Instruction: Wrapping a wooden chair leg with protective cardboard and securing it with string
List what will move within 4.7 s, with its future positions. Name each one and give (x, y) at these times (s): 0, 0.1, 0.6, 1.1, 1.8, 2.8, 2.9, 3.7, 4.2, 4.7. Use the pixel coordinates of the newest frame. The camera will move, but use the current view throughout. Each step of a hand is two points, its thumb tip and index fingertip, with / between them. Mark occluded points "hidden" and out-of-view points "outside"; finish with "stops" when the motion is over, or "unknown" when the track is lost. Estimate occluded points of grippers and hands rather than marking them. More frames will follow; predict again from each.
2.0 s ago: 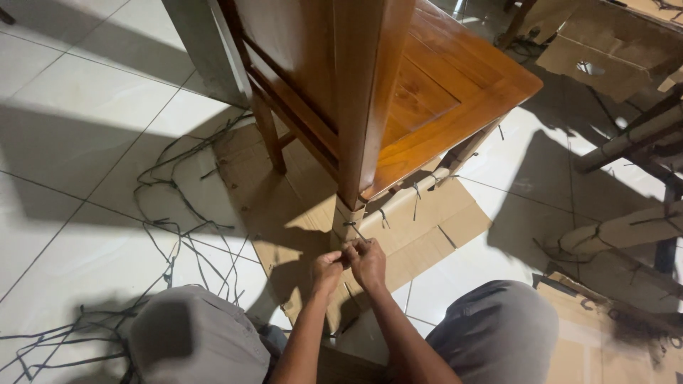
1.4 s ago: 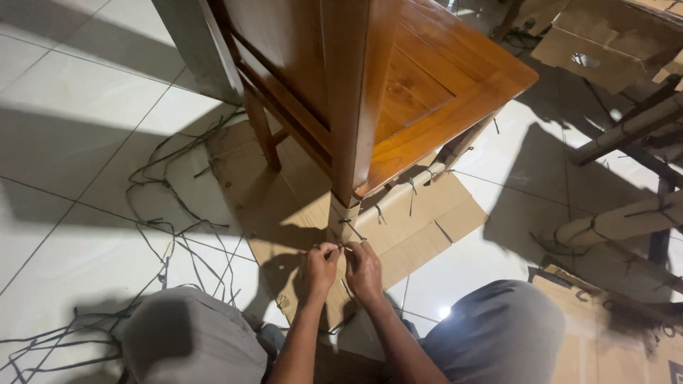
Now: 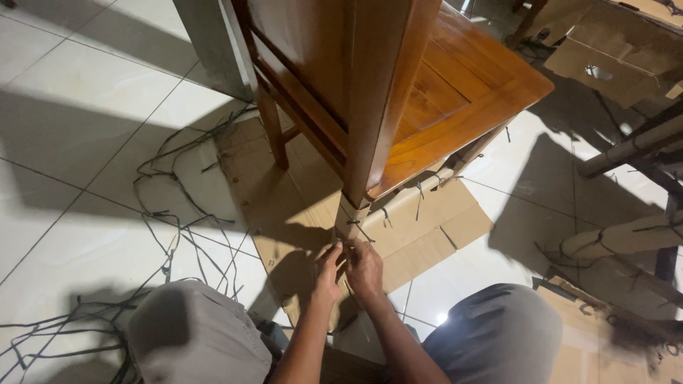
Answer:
left hand: (342, 242)/(340, 242) (342, 242)/(338, 242) (341, 246)/(337, 247) (335, 241)/(332, 244) (326, 240)/(323, 244) (317, 239)/(314, 239) (319, 240)/(316, 240) (332, 242)/(333, 242) (348, 252)/(345, 256) (345, 260)/(347, 254)

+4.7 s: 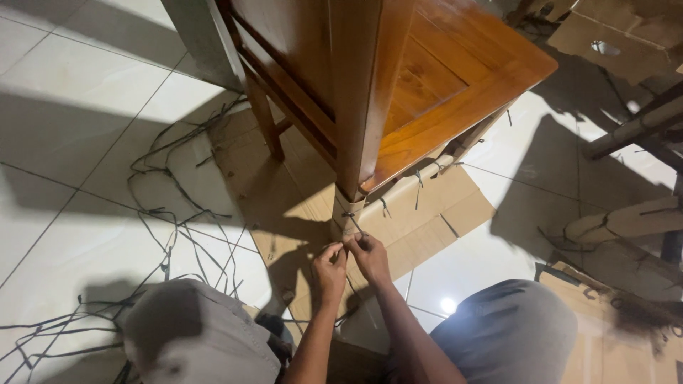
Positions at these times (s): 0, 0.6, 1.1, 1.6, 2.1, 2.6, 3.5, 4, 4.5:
left hand: (343, 252)/(346, 246) (339, 252)/(344, 243) (338, 249)/(342, 243) (332, 232)/(337, 234) (343, 235)/(343, 236) (341, 235)/(341, 238) (341, 240)/(337, 240) (344, 232)/(340, 238) (345, 241)/(347, 235)

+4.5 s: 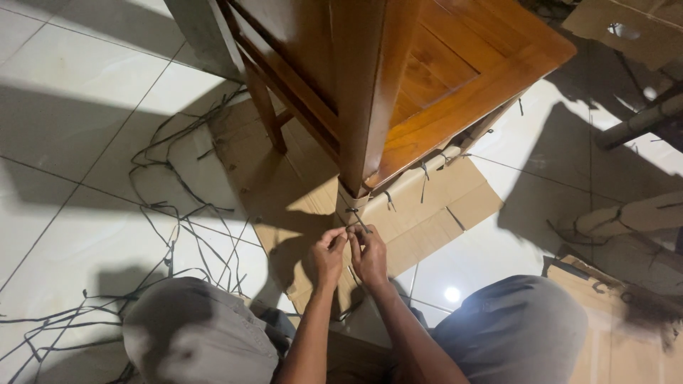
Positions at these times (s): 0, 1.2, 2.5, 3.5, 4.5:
black string length: hidden hidden (340, 270) (293, 291) (360, 249)
left hand: (345, 237)/(347, 231) (338, 236)/(336, 234) (335, 264)/(334, 261) (254, 291)/(245, 286) (335, 268)/(336, 262)
right hand: (351, 235)/(348, 234) (355, 241)/(363, 239) (340, 272)/(342, 276) (301, 300)/(303, 295) (392, 256)/(382, 270)

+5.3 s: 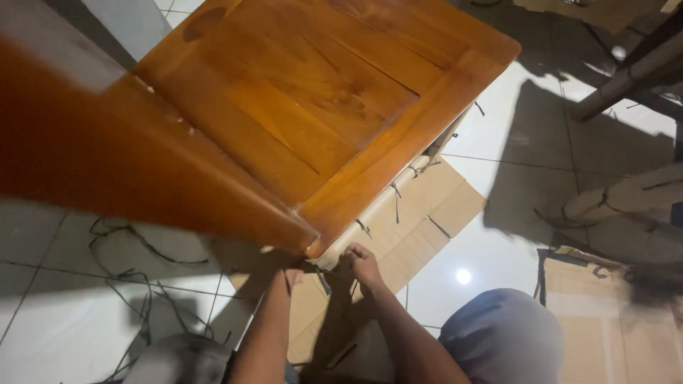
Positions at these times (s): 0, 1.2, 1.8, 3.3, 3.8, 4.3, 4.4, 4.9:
left hand: (315, 244)/(312, 243) (322, 277)/(316, 274) (327, 279)/(323, 273) (311, 280)/(311, 281) (311, 275)/(309, 281) (310, 269)/(308, 276) (308, 268)/(308, 276) (304, 266)/(310, 274)
right hand: (345, 252)/(343, 249) (323, 290)/(322, 291) (322, 299)/(322, 297) (324, 300)/(316, 281) (314, 288)/(317, 284) (312, 288)/(317, 284) (312, 280)/(317, 282) (313, 283)/(315, 279)

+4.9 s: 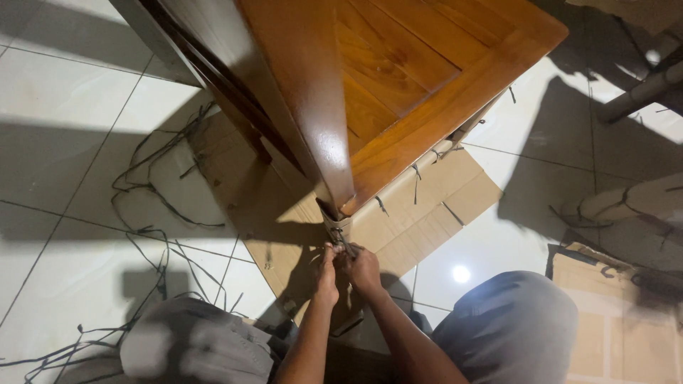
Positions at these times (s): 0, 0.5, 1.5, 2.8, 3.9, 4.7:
left hand: (335, 238)/(337, 248) (338, 259)/(337, 257) (321, 249)/(320, 250) (345, 253)/(343, 253) (340, 266)/(341, 259) (334, 255)/(334, 251)
right hand: (344, 254)/(344, 252) (348, 260)/(348, 253) (365, 257)/(370, 248) (348, 271)/(348, 270) (347, 258)/(350, 256) (349, 263)/(349, 260)

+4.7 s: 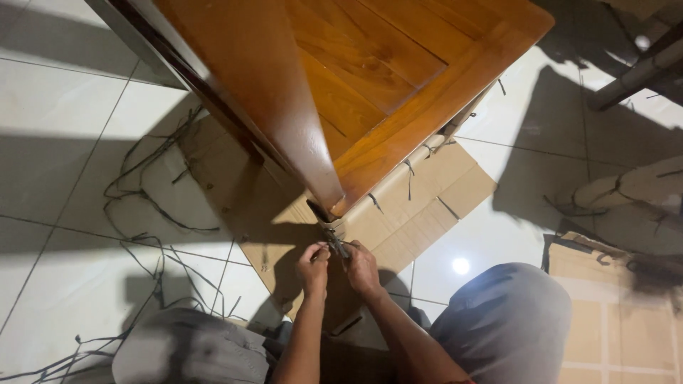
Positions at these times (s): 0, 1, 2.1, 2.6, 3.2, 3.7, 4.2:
right hand: (341, 259)/(341, 256) (337, 263)/(336, 252) (343, 262)/(341, 250) (350, 257)/(349, 252) (350, 255)/(352, 251) (348, 265)/(346, 264) (345, 267)/(348, 269)

